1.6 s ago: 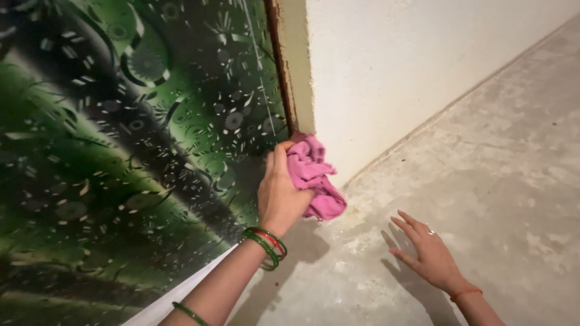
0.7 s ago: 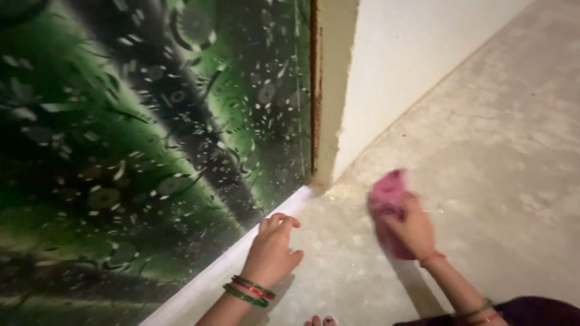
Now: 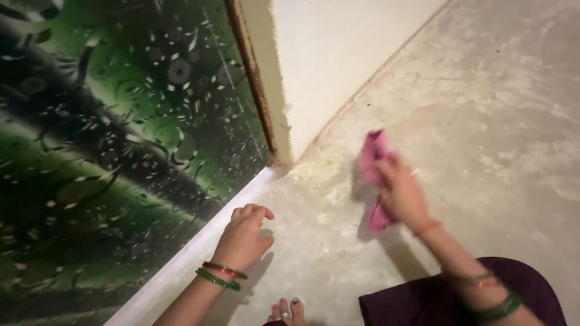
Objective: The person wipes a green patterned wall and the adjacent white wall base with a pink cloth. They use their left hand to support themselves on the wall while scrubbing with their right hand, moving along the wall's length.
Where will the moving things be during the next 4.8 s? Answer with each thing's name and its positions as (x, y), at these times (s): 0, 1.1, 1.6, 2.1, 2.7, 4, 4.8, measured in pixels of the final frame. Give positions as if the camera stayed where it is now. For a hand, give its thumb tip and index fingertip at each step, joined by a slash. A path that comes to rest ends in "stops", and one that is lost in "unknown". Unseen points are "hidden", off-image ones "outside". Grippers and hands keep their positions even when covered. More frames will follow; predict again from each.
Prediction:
pink cloth: (375, 174) (426, 168) (418, 169) (385, 151) (318, 69) (325, 139) (330, 147)
left hand: (269, 240)/(270, 220) (313, 257)/(318, 239) (334, 243)/(330, 216) (379, 163)/(400, 144) (361, 97)/(366, 80) (340, 150)/(356, 130) (349, 150)/(352, 138)
right hand: (379, 187)/(372, 169) (432, 177)/(425, 154) (419, 172)/(421, 151) (378, 201)/(383, 158) (384, 183)/(391, 156) (391, 182)/(395, 163) (396, 182)/(398, 166)

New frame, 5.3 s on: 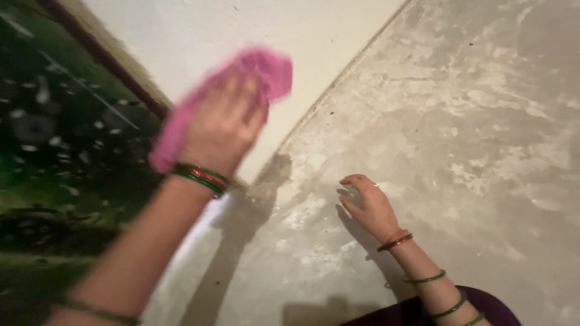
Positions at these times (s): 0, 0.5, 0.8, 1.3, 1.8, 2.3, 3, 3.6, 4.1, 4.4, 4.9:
pink cloth: (227, 95) (228, 108) (239, 159) (241, 81) (252, 131) (274, 151) (274, 155) (291, 134) (256, 76) (235, 105) (233, 55)
left hand: (252, 124)/(259, 106) (254, 134)/(259, 119) (256, 179)/(260, 166) (258, 115)/(267, 97) (271, 138)/(278, 121) (298, 146)/(308, 130) (299, 152)/(304, 136) (310, 139)/(309, 128) (276, 99)/(286, 77) (252, 132)/(262, 106) (253, 105)/(259, 77)

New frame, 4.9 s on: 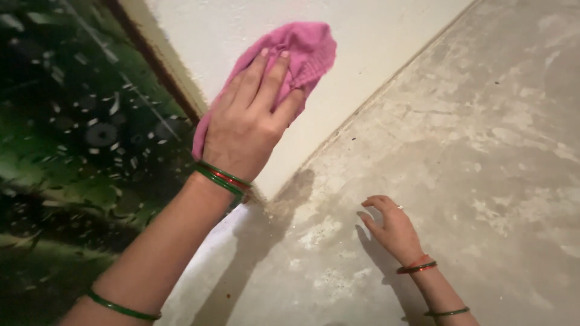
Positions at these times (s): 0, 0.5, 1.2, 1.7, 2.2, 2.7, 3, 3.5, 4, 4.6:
pink cloth: (270, 77) (260, 169) (265, 175) (289, 143) (282, 61) (301, 105) (282, 157) (313, 51) (290, 168) (266, 188)
left hand: (281, 123)/(291, 98) (276, 186)/(287, 176) (279, 185)/(296, 169) (302, 159)/(311, 141) (298, 86)/(318, 68) (293, 121)/(308, 104) (298, 164)/(315, 149) (325, 67)/(339, 52) (311, 178)/(316, 165) (290, 197)/(296, 183)
right hand: (363, 217)/(364, 205) (363, 223)/(365, 212) (361, 231)/(361, 221) (355, 244)/(356, 233) (357, 246)/(357, 235) (358, 247)/(355, 233) (358, 248)/(355, 234) (359, 251)/(356, 237) (361, 252)/(357, 237) (352, 252)/(351, 237)

